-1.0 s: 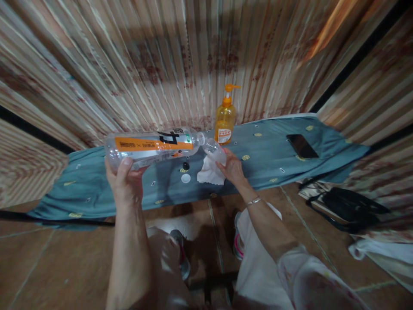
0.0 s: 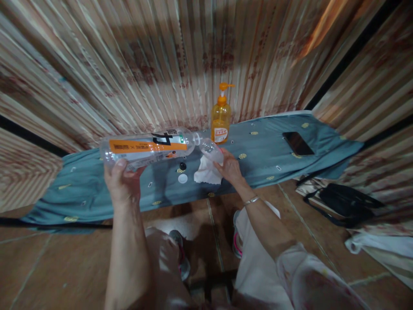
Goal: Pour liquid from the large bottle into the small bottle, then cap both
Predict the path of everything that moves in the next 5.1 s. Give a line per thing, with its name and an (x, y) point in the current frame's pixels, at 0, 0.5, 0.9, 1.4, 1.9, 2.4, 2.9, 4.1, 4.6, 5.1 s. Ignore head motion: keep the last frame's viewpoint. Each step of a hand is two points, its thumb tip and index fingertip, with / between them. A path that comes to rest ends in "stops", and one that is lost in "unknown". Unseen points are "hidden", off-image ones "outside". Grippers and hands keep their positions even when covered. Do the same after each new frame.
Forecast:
left hand: (129, 160)/(122, 146) (131, 161)/(114, 142) (132, 161)/(119, 147) (132, 161)/(115, 145) (132, 160)/(114, 143) (133, 161)/(118, 146) (134, 162)/(118, 146) (133, 159)/(115, 141) (132, 159)/(115, 141) (133, 156)/(115, 135)

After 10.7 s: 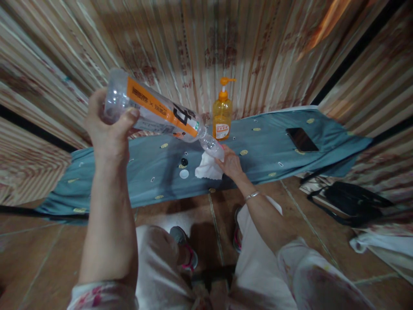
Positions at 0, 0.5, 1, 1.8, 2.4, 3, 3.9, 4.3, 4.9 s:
large clear bottle with orange label: hidden hidden (159, 101) (162, 93) (163, 90) (155, 114) (178, 163) (183, 166) (150, 152)

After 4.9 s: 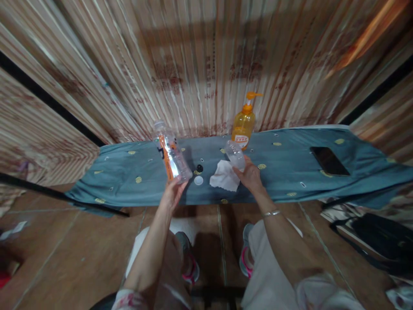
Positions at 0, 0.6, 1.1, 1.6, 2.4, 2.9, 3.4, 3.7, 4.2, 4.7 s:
small clear bottle with pink label: (235, 155) (233, 153) (233, 151) (234, 152) (234, 152) (228, 154) (210, 148) (210, 149) (205, 148) (210, 153)
left hand: (181, 176)/(178, 170) (188, 175)/(177, 173) (186, 179)/(173, 173) (180, 185)/(167, 177) (232, 181)/(217, 159) (231, 172)/(222, 157) (220, 165)/(207, 153) (219, 166)/(206, 154) (215, 163)/(201, 152) (220, 167)/(207, 155)
right hand: (234, 167)/(240, 158) (229, 166)/(234, 158) (227, 164)/(234, 158) (227, 164)/(234, 159) (227, 164)/(232, 162) (220, 168)/(225, 163) (241, 168)/(246, 162) (238, 169)/(238, 166) (232, 176)/(232, 172) (231, 176)/(226, 170)

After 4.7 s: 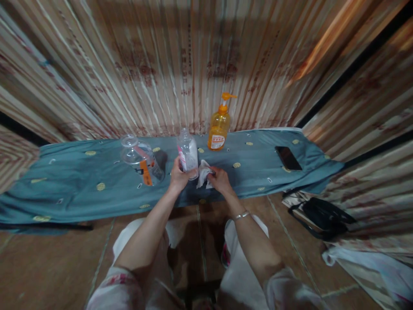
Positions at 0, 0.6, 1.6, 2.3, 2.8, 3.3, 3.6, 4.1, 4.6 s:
small clear bottle with pink label: (188, 154) (200, 162) (204, 162) (199, 161) (204, 166) (202, 157) (195, 151) (189, 150) (186, 154)
white tissue: (205, 174) (212, 149) (205, 147) (213, 142) (199, 153) (215, 158) (207, 173) (207, 176) (208, 168)
left hand: (197, 169)/(185, 157) (208, 178)/(197, 161) (201, 179)/(195, 159) (206, 174)/(198, 159) (204, 178)/(198, 159) (207, 175)/(195, 157) (205, 170)/(190, 156) (200, 169)/(185, 155) (195, 173)/(181, 158)
right hand: (209, 176)/(204, 170) (209, 161)/(208, 149) (202, 143)/(204, 147) (199, 165)/(195, 150) (203, 153)/(202, 153) (210, 148)/(210, 150) (202, 163)/(204, 164) (209, 169)/(209, 166) (213, 173)/(208, 166)

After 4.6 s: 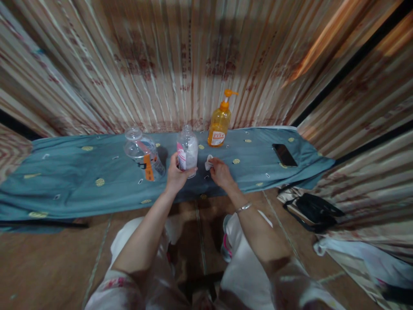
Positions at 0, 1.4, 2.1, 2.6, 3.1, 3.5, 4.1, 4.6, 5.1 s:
small clear bottle with pink label: (187, 149) (162, 167) (176, 165) (191, 159) (197, 160) stops
white tissue: (209, 163) (213, 172) stops
black bottle cap: (177, 165) (177, 165) (189, 155) (201, 144) (198, 140) (195, 143) (196, 145) stops
left hand: (197, 168)/(181, 154) (173, 185)/(161, 170) (184, 182)/(172, 167) (199, 176)/(188, 163) (200, 176)/(190, 161) stops
right hand: (213, 168)/(208, 162) (179, 170)/(179, 157) (182, 157)/(183, 154) (204, 145)/(204, 139) (202, 144)/(195, 138) (197, 147)/(194, 142) (200, 149)/(197, 146) (198, 151)/(192, 143) (196, 151)/(193, 145)

